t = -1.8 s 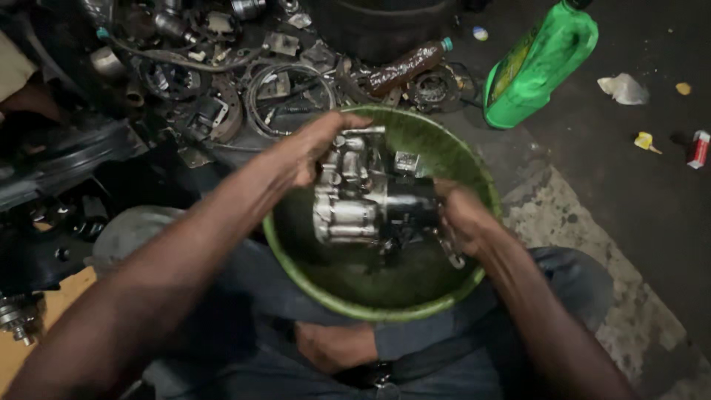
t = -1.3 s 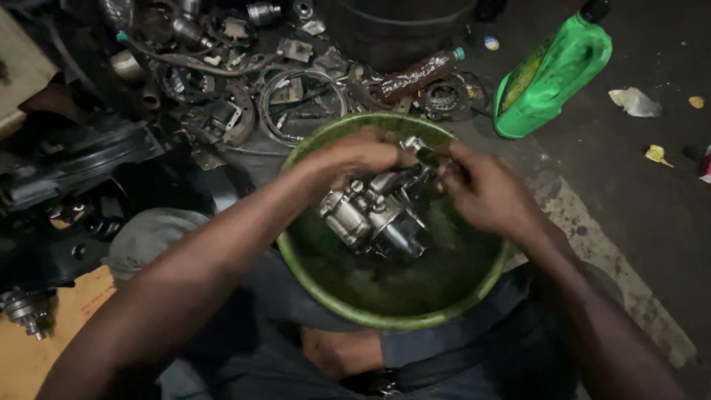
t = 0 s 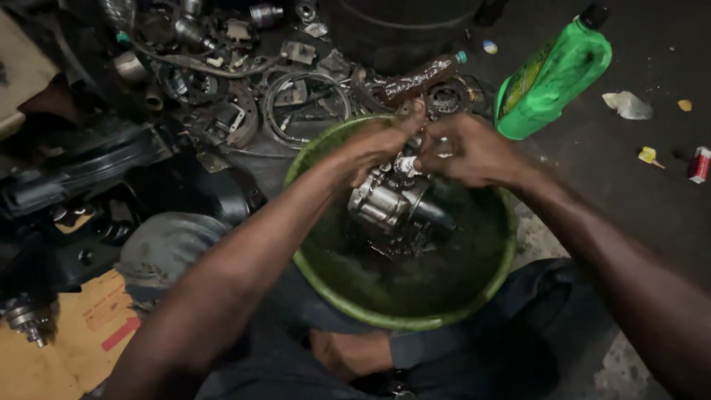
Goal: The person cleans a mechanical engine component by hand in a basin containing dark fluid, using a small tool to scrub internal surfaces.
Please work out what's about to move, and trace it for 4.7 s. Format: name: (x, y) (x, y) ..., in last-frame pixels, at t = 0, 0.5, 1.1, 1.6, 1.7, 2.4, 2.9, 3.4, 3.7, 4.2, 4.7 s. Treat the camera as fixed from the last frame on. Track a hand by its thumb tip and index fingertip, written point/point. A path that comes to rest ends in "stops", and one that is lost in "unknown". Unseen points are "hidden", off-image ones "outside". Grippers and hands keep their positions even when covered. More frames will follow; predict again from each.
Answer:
metal engine housing with black oil filter: (393, 198) (413, 198) (426, 199) (429, 202) stops
small thin metal scraping tool: (438, 157) (449, 166) (464, 178) (466, 181) hidden hidden hidden hidden hidden hidden hidden
left hand: (420, 105)/(411, 130) (420, 99)/(404, 118) (425, 102)/(390, 117) (432, 108)/(388, 119) (436, 110)/(393, 117) (429, 112)/(391, 122) stops
right hand: (418, 160)/(419, 152) (449, 172)/(453, 166) (458, 190)/(459, 185) (463, 189)/(464, 180) (462, 190)/(467, 182) (459, 208)/(461, 191) (451, 196)/(454, 188) (457, 198)/(459, 190) (456, 199)/(455, 187) (457, 200)/(463, 191) (448, 193)/(453, 180)

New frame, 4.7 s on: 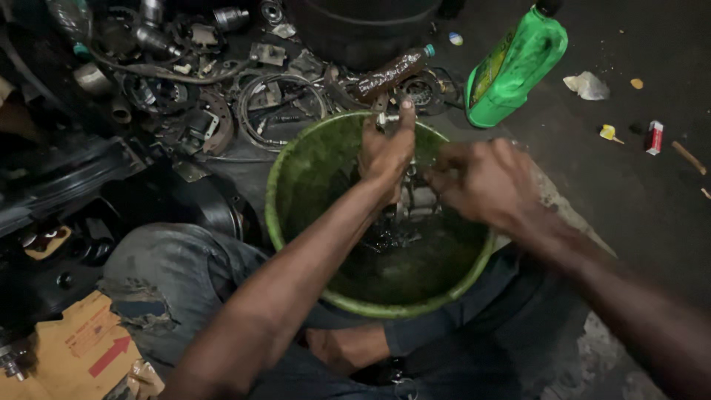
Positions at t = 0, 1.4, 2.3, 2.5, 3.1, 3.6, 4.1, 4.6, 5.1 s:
metal engine housing with black oil filter: (413, 193) (401, 191) (384, 190) (384, 189) (375, 188) (355, 176) (349, 191) (347, 198) (339, 201)
small thin metal scraping tool: hidden (438, 185) (418, 176) (416, 172) (407, 178) (423, 203) (394, 193) (387, 198) (376, 201)
left hand: (412, 101)/(369, 114) (403, 96)/(380, 106) (394, 102)/(370, 114) (392, 101)/(371, 115) (384, 97)/(378, 115) (333, 91)/(355, 108) (313, 117)/(333, 136) (350, 135)/(336, 136) (311, 150)/(309, 157)
right hand: (433, 177)/(437, 164) (447, 185)/(444, 177) (422, 190)/(419, 182) (425, 187)/(424, 178) (418, 191)/(419, 185) (421, 212)/(426, 205) (404, 206)/(402, 198) (391, 210)/(380, 198) (375, 201)/(368, 192)

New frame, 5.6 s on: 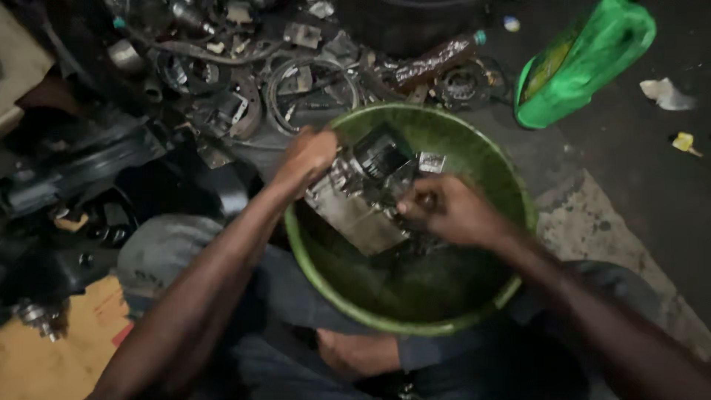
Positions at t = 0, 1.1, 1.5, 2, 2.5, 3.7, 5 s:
small thin metal scraping tool: (413, 202) (400, 181) (389, 191) (400, 192) (397, 193) (396, 202) (379, 189)
left hand: (332, 135)/(324, 137) (342, 130)/(335, 131) (343, 131)/(339, 139) (349, 132)/(346, 138) (343, 128)/(338, 132) (347, 125)/(342, 127) (349, 124)/(345, 131)
right hand: (396, 199)/(399, 196) (387, 193)/(386, 188) (401, 218)/(389, 196) (411, 232)/(385, 192) (401, 208)/(399, 196) (396, 203)/(387, 184) (372, 194)/(363, 174)

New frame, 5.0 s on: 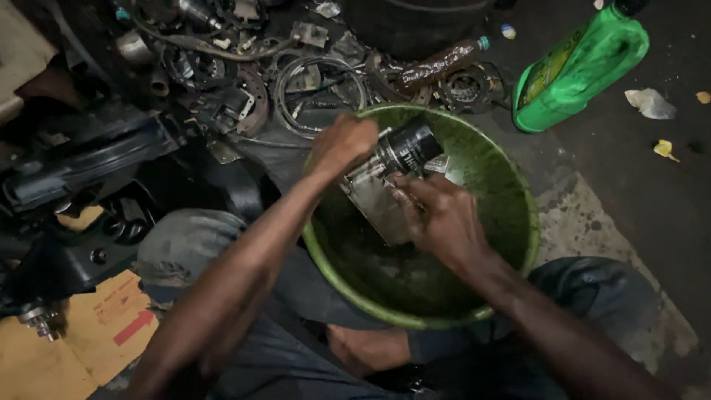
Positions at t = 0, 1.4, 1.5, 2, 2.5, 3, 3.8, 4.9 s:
small thin metal scraping tool: (402, 190) (416, 190) (418, 192) (419, 186) (421, 190) (408, 181) (403, 174) (396, 172)
right hand: (396, 194)/(386, 176) (404, 193)/(402, 177) (401, 191)/(401, 175) (404, 184)/(405, 169) (404, 186)/(403, 171) (405, 191)/(396, 175) (421, 204)/(386, 170) (407, 184)/(418, 178)

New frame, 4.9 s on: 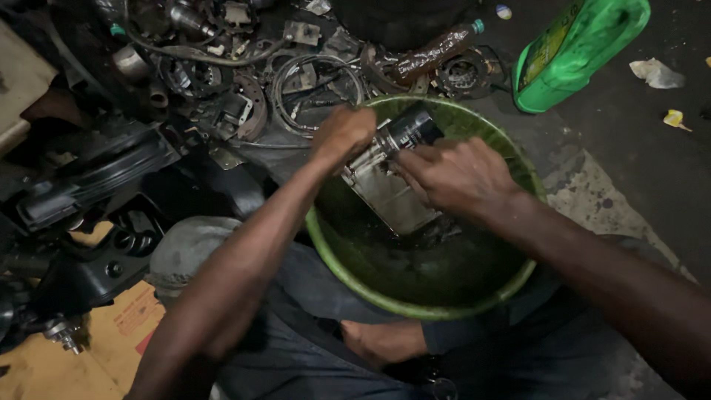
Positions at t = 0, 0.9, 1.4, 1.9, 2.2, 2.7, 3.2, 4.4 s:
left hand: (366, 118)/(359, 129) (369, 123)/(364, 128) (371, 123)/(364, 129) (370, 131)/(366, 127) (368, 128)/(363, 129) (357, 129)/(350, 127) (367, 133)/(365, 129) (389, 125)/(385, 128)
right hand: (405, 174)/(416, 167) (410, 177)/(409, 165) (406, 184)/(405, 168) (409, 186)/(403, 168) (408, 182)/(406, 168) (409, 171)/(407, 156) (406, 168)/(406, 160) (404, 173)/(412, 166)

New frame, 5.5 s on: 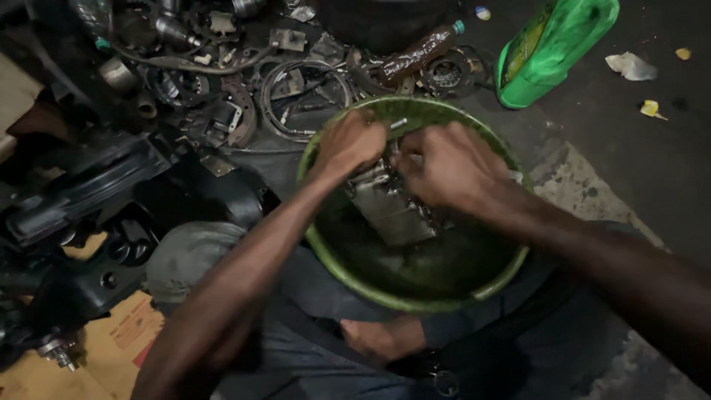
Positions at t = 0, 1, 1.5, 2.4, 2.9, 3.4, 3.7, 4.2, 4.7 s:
small thin metal scraping tool: (409, 159) (415, 164) (410, 169) hidden hidden (388, 155) (394, 157) (509, 163) (510, 114)
right hand: (403, 170)/(405, 167) (399, 173)/(409, 175) (398, 174)/(405, 174) (396, 167)/(408, 167) (397, 173)/(406, 167) (393, 164)/(401, 162) (396, 158)/(414, 163) (406, 157)/(402, 152) (414, 149)/(421, 150)

